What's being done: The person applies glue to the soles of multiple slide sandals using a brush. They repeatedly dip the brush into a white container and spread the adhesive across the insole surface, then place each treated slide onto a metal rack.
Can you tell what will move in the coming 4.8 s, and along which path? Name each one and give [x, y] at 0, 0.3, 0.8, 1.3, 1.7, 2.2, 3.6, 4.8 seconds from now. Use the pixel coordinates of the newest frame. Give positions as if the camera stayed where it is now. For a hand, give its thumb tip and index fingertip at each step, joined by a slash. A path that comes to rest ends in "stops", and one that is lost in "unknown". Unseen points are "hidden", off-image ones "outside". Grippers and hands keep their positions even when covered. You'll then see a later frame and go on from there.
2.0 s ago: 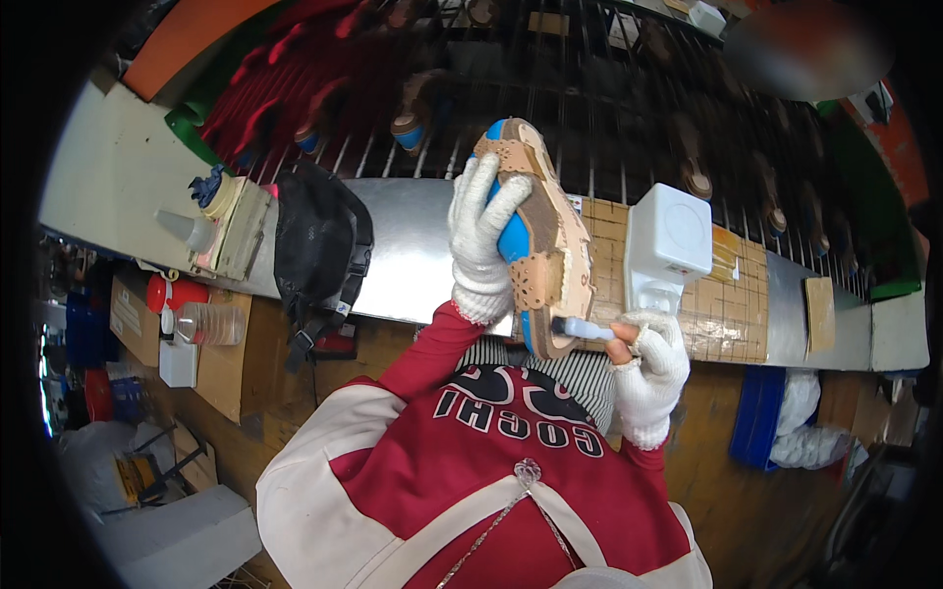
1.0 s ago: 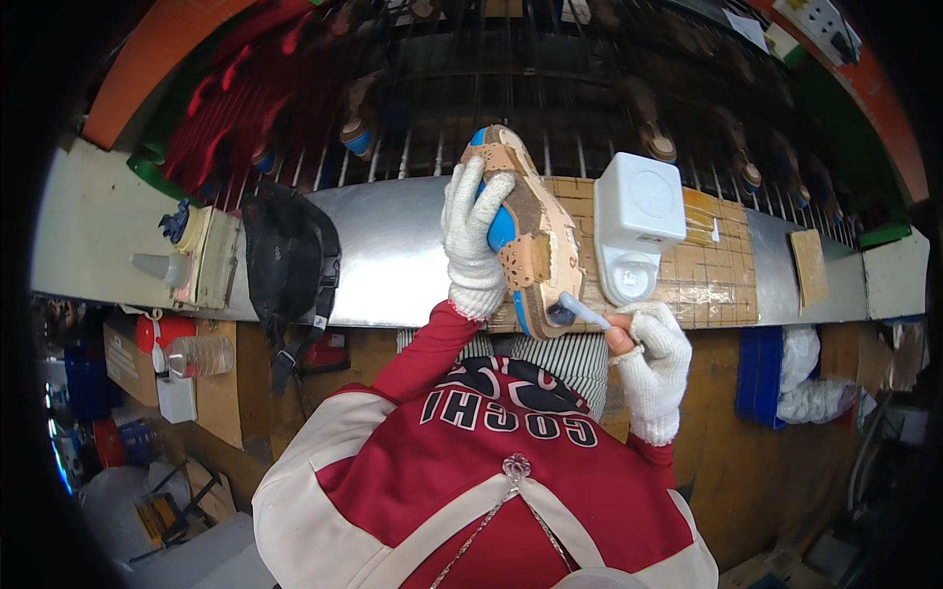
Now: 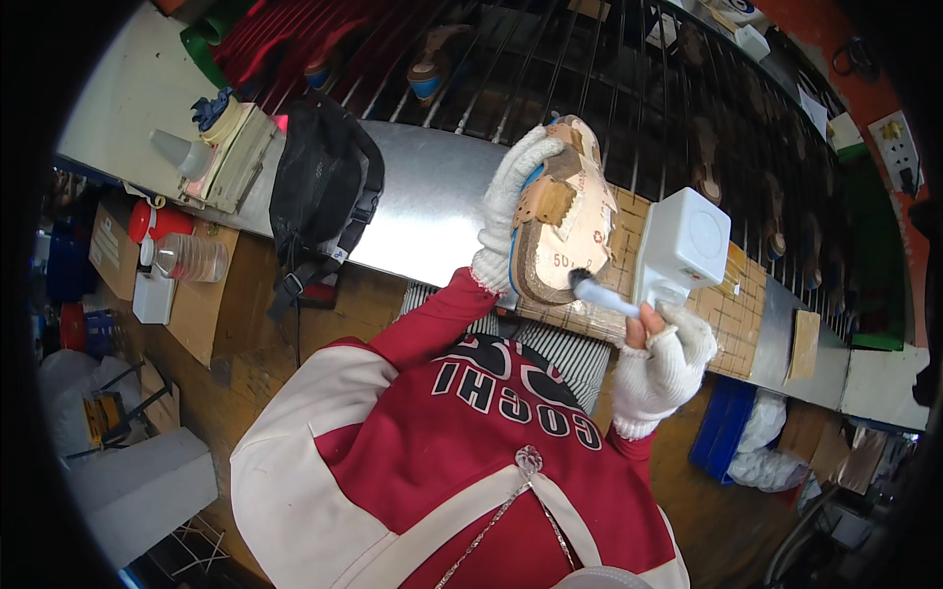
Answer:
tan sandal on blue last: [566, 214] [582, 223] [571, 228] [562, 237] [555, 236] [506, 232] [558, 265] [570, 264]
white-handled glue brush: [606, 297] [608, 291] [580, 328] [588, 317] [570, 328] [668, 322] [603, 221] [620, 216]
left hand: [561, 197]/[552, 150] [570, 199]/[575, 158] [567, 193]/[588, 151] [564, 195]/[590, 168] [542, 188]/[583, 170] [454, 181]/[500, 176] [548, 229]/[564, 236] [561, 200]/[584, 212]
right hand: [621, 320]/[640, 308] [621, 318]/[643, 303] [614, 335]/[633, 323] [611, 330]/[631, 317] [598, 338]/[613, 325] [679, 348]/[686, 347] [620, 256]/[632, 242] [638, 249]/[650, 237]

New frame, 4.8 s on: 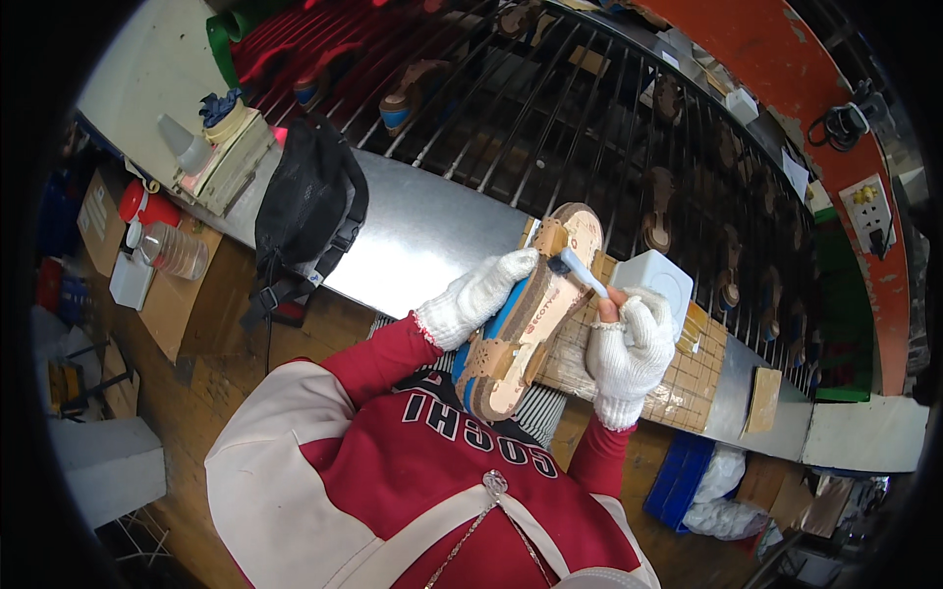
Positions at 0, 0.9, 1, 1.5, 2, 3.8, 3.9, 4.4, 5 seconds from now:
tan sandal on blue last: [530, 314] [531, 286] [531, 281] [535, 283] [536, 285] [527, 274] [528, 274] [537, 273] [534, 294]
white-handled glue brush: [582, 272] [549, 322] [546, 325] [558, 316] [547, 360] [505, 380] [510, 373] [502, 373] [516, 374]
left hand: [527, 253]/[550, 265] [528, 212]/[553, 230] [531, 205]/[555, 224] [532, 211]/[560, 229] [532, 212]/[567, 231] [504, 183]/[548, 210] [507, 184]/[550, 211] [521, 188]/[561, 214] [525, 209]/[566, 233]
right hand: [596, 304]/[609, 294] [567, 345]/[581, 333] [564, 349]/[576, 338] [578, 343]/[590, 331] [572, 365]/[583, 360] [537, 385]/[549, 381] stops

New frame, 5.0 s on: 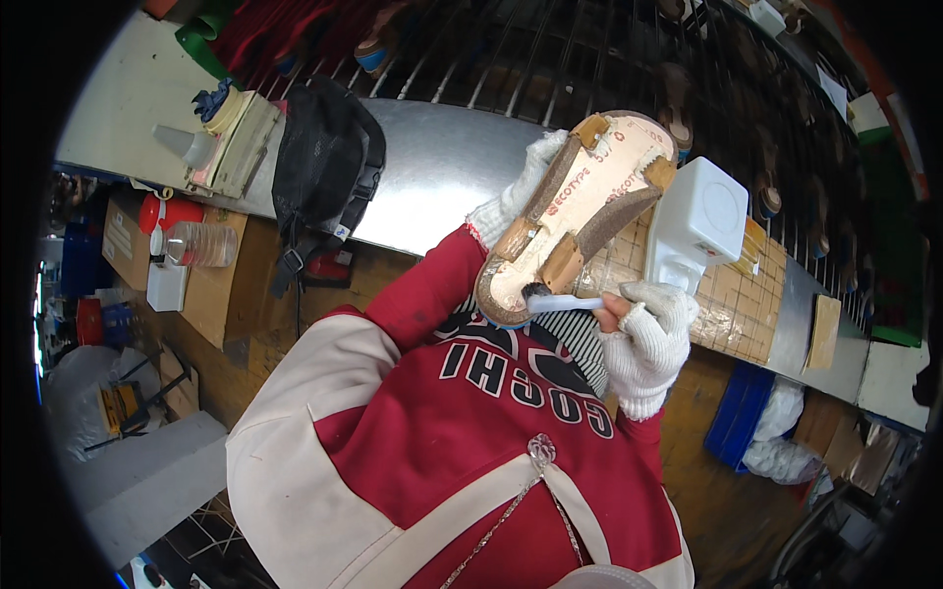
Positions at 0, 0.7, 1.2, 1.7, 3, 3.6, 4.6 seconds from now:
tan sandal on blue last: [578, 215] [557, 208] [552, 197] [530, 175] [514, 45] stops
tan sandal on blue last: [675, 110] [675, 110] [675, 110] [675, 110] [664, 105] [664, 99] [566, 192]
white-handled glue brush: [564, 302] [613, 177] [623, 174] [597, 212] [675, 85] hidden [672, 178]
left hand: [554, 126]/[604, 147] [531, 146]/[574, 152] [532, 128]/[573, 147] [502, 105]/[555, 127] [579, 97]/[611, 110] [586, 95]/[616, 109] [503, 158]/[565, 144]
right hand: [591, 317]/[607, 305] [644, 220]/[656, 220] [636, 219]/[642, 207] [617, 237]/[608, 229] [653, 108]/[672, 112] [642, 119]/[665, 119] [648, 205]/[651, 207]

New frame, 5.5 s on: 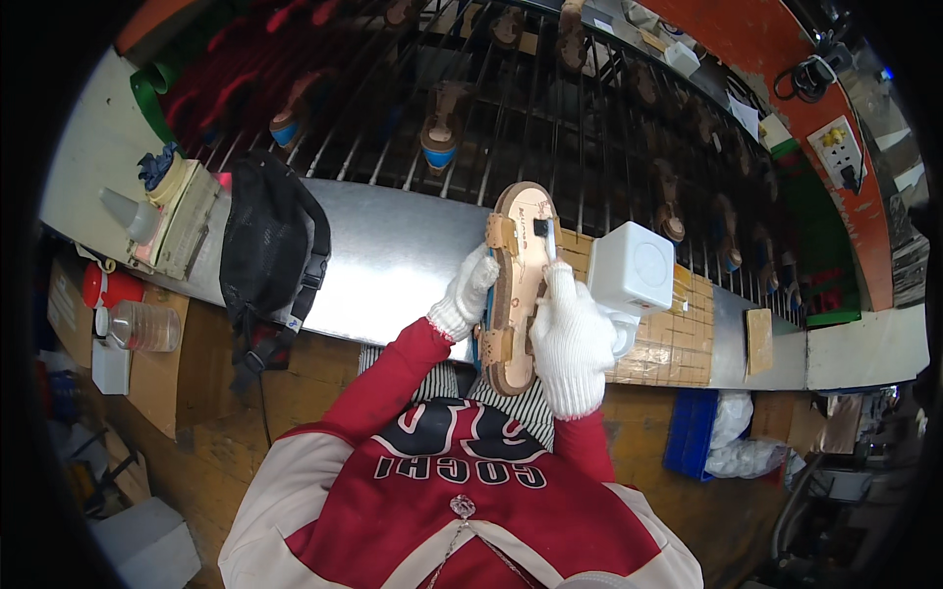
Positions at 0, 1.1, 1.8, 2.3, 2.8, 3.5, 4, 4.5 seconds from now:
tan sandal on blue last: [516, 287] [521, 288] [523, 287] [517, 289] [512, 292] [444, 211] [400, 199] [420, 246]
white-handled glue brush: [550, 243] [554, 260] [555, 254] [538, 254] [550, 255] [628, 353] [623, 345] [631, 358]
left hand: [486, 269]/[519, 241] [507, 273]/[526, 238] [508, 269]/[527, 239] [493, 267]/[530, 241] [471, 279]/[521, 249] [355, 250]/[407, 155] [370, 274]/[376, 180] [408, 277]/[411, 189]
right hand: [550, 304]/[553, 269] [558, 315]/[559, 280] [616, 276]/[584, 247] [591, 247]/[574, 236] [586, 273]/[589, 277] [641, 376]/[648, 374] [637, 371]/[644, 366] [648, 370]/[635, 382]

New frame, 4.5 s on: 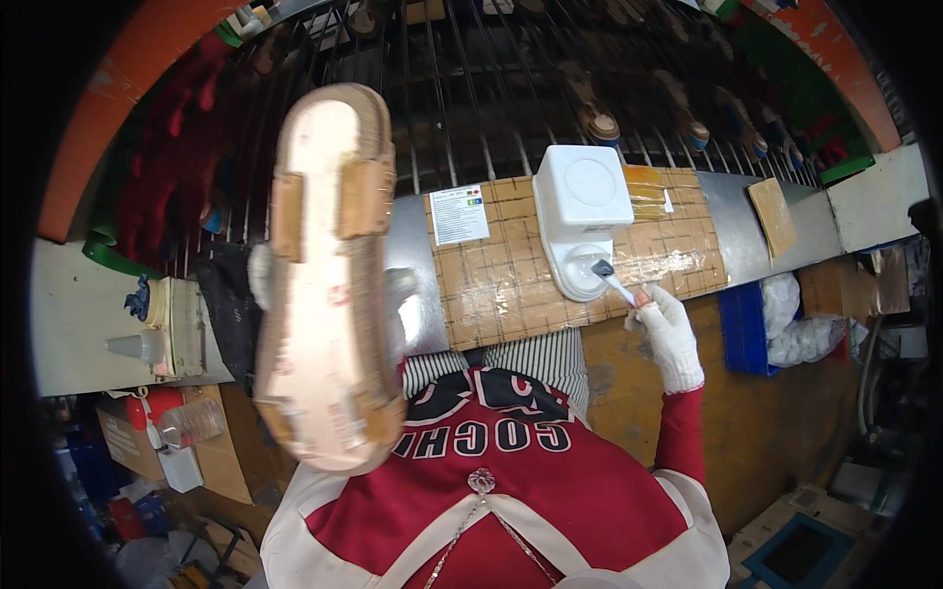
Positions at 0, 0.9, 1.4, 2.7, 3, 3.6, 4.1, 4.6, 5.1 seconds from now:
tan sandal on blue last: [330, 277] [471, 276] [465, 269] [445, 255] [436, 249] [450, 220] [464, 221] [449, 227] [443, 224]
white-handled glue brush: [617, 286] [521, 182] [515, 198] [508, 213] [503, 235] [523, 277] [551, 210] [523, 271] [517, 265]
left hand: [306, 320]/[299, 235] [427, 253]/[431, 190] [430, 249]/[417, 186] [443, 247]/[409, 219] [437, 240]/[401, 220] [448, 200]/[411, 182] [463, 197]/[427, 176] [459, 208]/[414, 181] [446, 204]/[410, 176]
right hand: [638, 293]/[630, 309] [549, 215]/[558, 197] [553, 219]/[562, 199] [557, 242]/[564, 221] [540, 253]/[548, 233] [544, 288]/[555, 272] [581, 242]/[592, 229] [551, 298]/[556, 280] [547, 279]/[555, 258]

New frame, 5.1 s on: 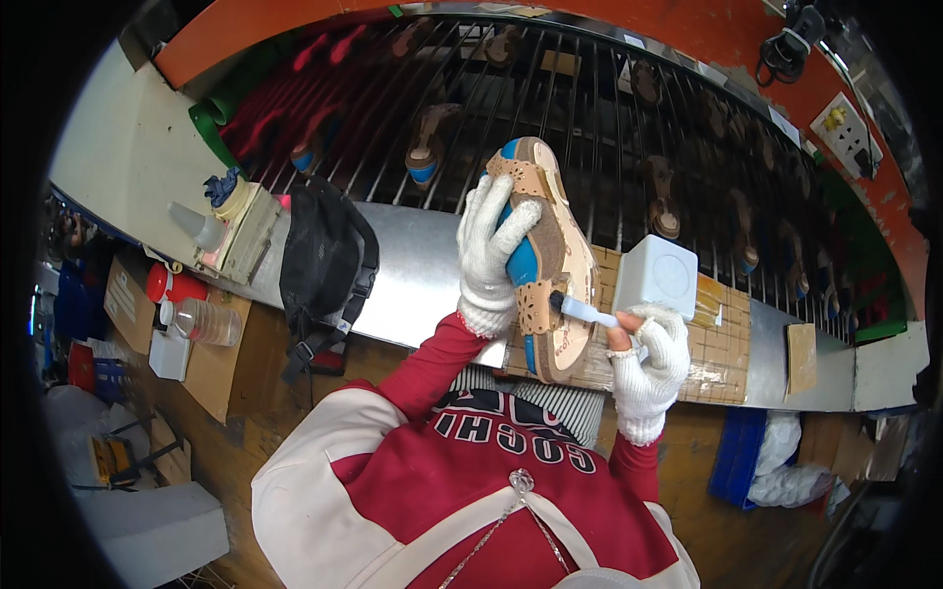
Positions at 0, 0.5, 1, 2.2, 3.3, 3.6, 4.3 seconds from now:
tan sandal on blue last: [544, 258] [555, 251] [536, 253] [545, 267] [537, 287] [516, 268] [481, 301]
white-handled glue brush: [586, 312] [605, 286] [593, 324] [556, 366] [562, 357] [604, 373] [649, 363]
left hand: [549, 243]/[538, 210] [552, 231]/[546, 196] [541, 242]/[531, 204] [557, 257]/[539, 195] [527, 246]/[549, 215] [532, 274]/[547, 225] [466, 272]/[504, 272]
right hand: [605, 332]/[618, 318] [618, 320]/[623, 310] [610, 354]/[622, 345] [593, 368]/[607, 354] [584, 369]/[602, 356] [614, 388]/[630, 376] [665, 384]/[670, 388]

